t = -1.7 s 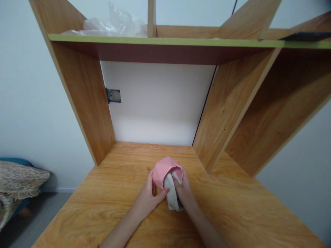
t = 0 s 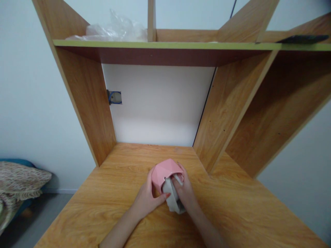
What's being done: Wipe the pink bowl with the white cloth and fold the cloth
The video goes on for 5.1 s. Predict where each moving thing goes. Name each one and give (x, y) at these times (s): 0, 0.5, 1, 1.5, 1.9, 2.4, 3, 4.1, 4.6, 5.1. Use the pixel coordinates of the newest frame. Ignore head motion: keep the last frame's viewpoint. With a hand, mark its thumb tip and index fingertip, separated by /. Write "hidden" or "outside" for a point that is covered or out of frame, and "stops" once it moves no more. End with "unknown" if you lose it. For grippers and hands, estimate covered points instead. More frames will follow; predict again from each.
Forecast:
pink faceted bowl: (167, 174) (163, 175) (162, 182) (151, 171) (152, 168) (167, 173) (194, 168) stops
white cloth: (173, 195) (173, 195) (174, 195) (174, 194) (163, 210) (163, 210) (163, 210) (158, 209) (157, 204) (156, 201)
left hand: (166, 192)/(155, 167) (164, 190)/(155, 170) (163, 192)/(157, 173) (145, 169)/(145, 178) (147, 169)/(147, 175) (163, 181)/(160, 173) (161, 184)/(161, 190) (151, 178)/(147, 193) (146, 172)/(145, 184) (142, 170)/(142, 180)

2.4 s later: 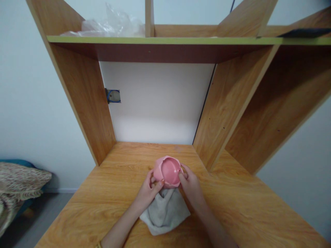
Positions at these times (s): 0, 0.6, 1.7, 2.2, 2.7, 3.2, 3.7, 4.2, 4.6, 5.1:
pink faceted bowl: (168, 172) (194, 166) stops
white cloth: (165, 210) (165, 210) (158, 207) (157, 202) (157, 199) (163, 171) (167, 182) (168, 183) (170, 187) (172, 188)
left hand: (163, 180)/(160, 172) (161, 182)/(162, 188) (151, 177)/(147, 191) (146, 170)/(145, 183) (142, 169)/(142, 178) (141, 169)/(143, 164) (146, 176)/(149, 174) (147, 177)/(149, 176) (149, 184)/(152, 183) (151, 197)/(162, 190)
right hand: (180, 173)/(176, 164) (204, 168)/(202, 165) (174, 187)/(179, 191) (176, 189)/(171, 181) (175, 186)/(175, 184) (182, 170)/(181, 171) (190, 176)/(187, 176) (183, 175)/(182, 169) (187, 177)/(183, 169) (187, 177)/(184, 170)

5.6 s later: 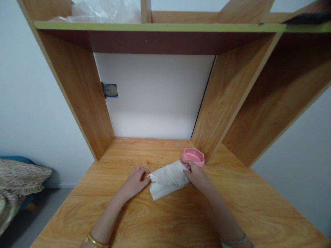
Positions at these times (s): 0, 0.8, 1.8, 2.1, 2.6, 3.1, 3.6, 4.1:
white cloth: (169, 180) (165, 177) (166, 176) (167, 175) (155, 180) (158, 180) (172, 185) (208, 187)
left hand: (150, 178)/(149, 177) (144, 167)/(145, 162) (150, 181)/(153, 179) (154, 190)/(162, 189) (144, 167)/(148, 168) (144, 176)/(144, 171) (157, 185)/(156, 184) (159, 184)/(158, 185)
right hand: (185, 171)/(182, 165) (184, 170)/(179, 164) (180, 170)/(180, 159) (181, 166)/(181, 154) (153, 190)/(152, 170) (171, 172)/(169, 164) (181, 186)/(181, 179) (218, 187)/(217, 186)

